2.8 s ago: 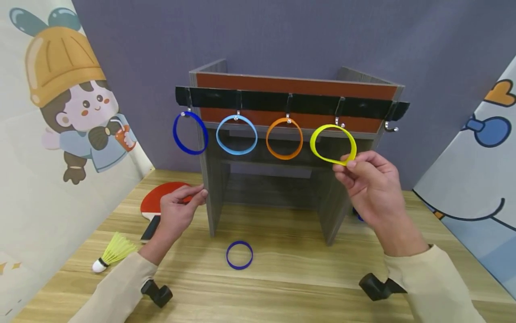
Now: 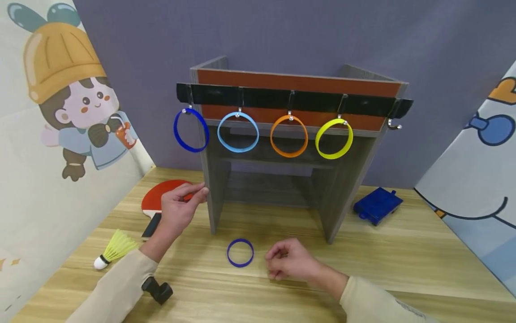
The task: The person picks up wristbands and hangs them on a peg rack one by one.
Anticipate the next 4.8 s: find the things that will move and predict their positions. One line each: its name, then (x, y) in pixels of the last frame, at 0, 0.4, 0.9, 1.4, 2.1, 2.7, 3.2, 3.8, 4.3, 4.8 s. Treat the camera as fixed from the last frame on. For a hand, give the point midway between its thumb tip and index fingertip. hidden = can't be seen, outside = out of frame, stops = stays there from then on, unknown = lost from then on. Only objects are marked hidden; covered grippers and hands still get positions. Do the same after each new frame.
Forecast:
dark blue wristband: (240, 253) (240, 253) (240, 253) (239, 254) (246, 263) (258, 249) (275, 224) (324, 184) (373, 151) (393, 136)
right hand: (268, 267) (259, 260) (252, 252) (252, 253) (261, 263) (279, 253) (299, 232) (351, 198) (393, 174) (407, 158)

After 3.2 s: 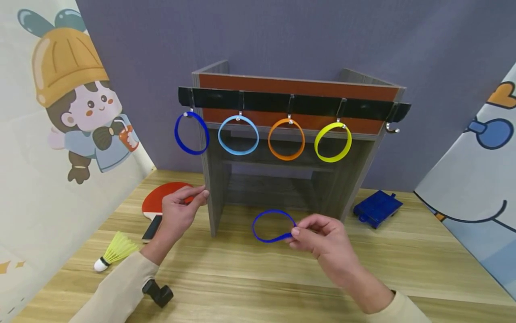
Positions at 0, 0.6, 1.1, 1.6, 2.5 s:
dark blue wristband: (274, 226) (322, 186) (370, 154) (390, 139) (387, 148)
right hand: (298, 234) (349, 200) (390, 176) (404, 161) (396, 167)

